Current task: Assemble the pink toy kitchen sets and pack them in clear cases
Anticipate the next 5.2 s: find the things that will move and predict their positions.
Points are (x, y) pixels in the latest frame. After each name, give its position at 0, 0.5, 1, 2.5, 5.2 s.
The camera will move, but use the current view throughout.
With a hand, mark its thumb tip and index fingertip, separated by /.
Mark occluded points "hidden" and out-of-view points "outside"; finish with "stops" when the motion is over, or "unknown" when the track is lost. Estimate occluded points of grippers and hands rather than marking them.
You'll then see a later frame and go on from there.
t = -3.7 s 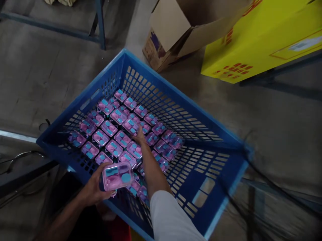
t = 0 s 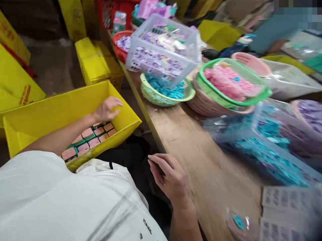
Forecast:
pink and teal toy kitchen unit: hidden (83, 139) (86, 133) (92, 135) (190, 109)
pink and teal toy kitchen unit: hidden (108, 144) (108, 144) (111, 140) (225, 125)
left hand: (118, 114)/(121, 111) (84, 142)/(81, 136) (92, 156)/(93, 144) (100, 149)/(100, 143) (173, 115)/(186, 105)
right hand: (152, 159)/(148, 156) (102, 130)/(100, 128) (103, 127)/(102, 127) (109, 139)/(108, 140) (227, 134)/(243, 124)

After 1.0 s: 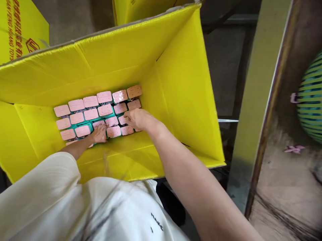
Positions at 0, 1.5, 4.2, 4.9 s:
pink and teal toy kitchen unit: (100, 133) (108, 127) hidden hidden
pink and teal toy kitchen unit: (127, 130) (131, 126) outside outside
left hand: (106, 139)/(107, 124) (115, 131)/(116, 123) unknown
right hand: (127, 120)/(125, 117) (130, 130)/(128, 129) unknown

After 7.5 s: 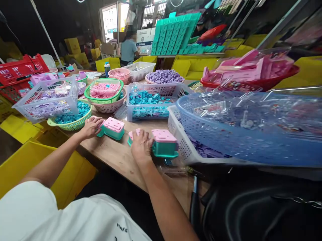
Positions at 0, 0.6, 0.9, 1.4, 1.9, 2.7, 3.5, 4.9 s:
pink and teal toy kitchen unit: (114, 129) (110, 138) (118, 135) (115, 127) (115, 124) (115, 124) (109, 125) (109, 125)
pink and teal toy kitchen unit: (165, 144) (165, 144) (165, 144) (165, 144) (165, 144) (165, 144) (160, 137) (148, 141)
pink and teal toy kitchen unit: (137, 138) (141, 139) (141, 139) (141, 139) (138, 138) (134, 128) (133, 128) (131, 135)
left hand: (101, 129)/(102, 122) (100, 128)/(105, 123) (99, 127)/(104, 117) (104, 130)/(108, 118) (115, 129)/(121, 115) (122, 133)/(131, 119) (140, 137)/(147, 127) (106, 129)/(111, 121)
right hand: (131, 141)/(130, 133) (106, 151)/(105, 129) (109, 140)/(114, 126) (106, 128)/(121, 120) (136, 143)/(142, 129) (126, 131)/(140, 122) (154, 142)/(161, 132) (127, 134)/(130, 124)

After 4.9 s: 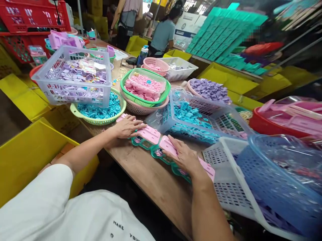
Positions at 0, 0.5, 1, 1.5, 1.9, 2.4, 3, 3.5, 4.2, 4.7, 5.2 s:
pink and teal toy kitchen unit: (126, 125) (135, 124) (129, 128) stops
pink and teal toy kitchen unit: (168, 150) (177, 155) (173, 154) (178, 155) stops
left hand: (139, 134)/(145, 125) (149, 137)/(156, 129) (126, 118)/(127, 117) (96, 119)/(99, 117) (99, 110)/(100, 107) (94, 106)/(98, 104) (101, 108)/(103, 105) (96, 103)/(100, 105) (101, 105)/(100, 105) stops
right hand: (164, 148)/(166, 136) (169, 153)/(175, 139) (163, 136)/(163, 128) (114, 117)/(111, 115) (112, 116)/(110, 115) (112, 114)/(112, 113) (103, 110)/(101, 111) (108, 117)/(109, 117) (110, 118)/(108, 118) (110, 112)/(110, 112) (115, 97)/(111, 101)

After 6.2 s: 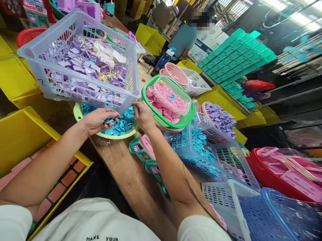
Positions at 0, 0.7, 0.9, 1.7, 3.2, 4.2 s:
pink and teal toy kitchen unit: (217, 217) (217, 217) (217, 217) (217, 217) (217, 217) (223, 222)
handful of small blue plastic parts: (109, 121) (109, 122) (110, 122) (158, 196) (187, 215) (187, 215)
small round blue plastic piece: hidden hidden hidden (172, 210) outside (252, 240)
left hand: (118, 115)/(119, 117) (120, 116)/(119, 117) (119, 116)/(118, 117) (158, 196)/(155, 193) outside (252, 234)/(231, 225)

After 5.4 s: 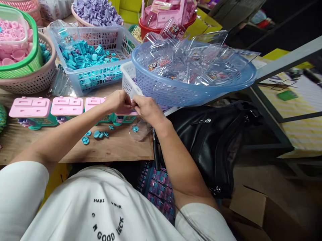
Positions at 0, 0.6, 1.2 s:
small round blue plastic piece: (132, 102) (132, 104) (133, 110)
right hand: (137, 106)/(132, 109) (137, 107)/(133, 112) (115, 131)/(112, 130)

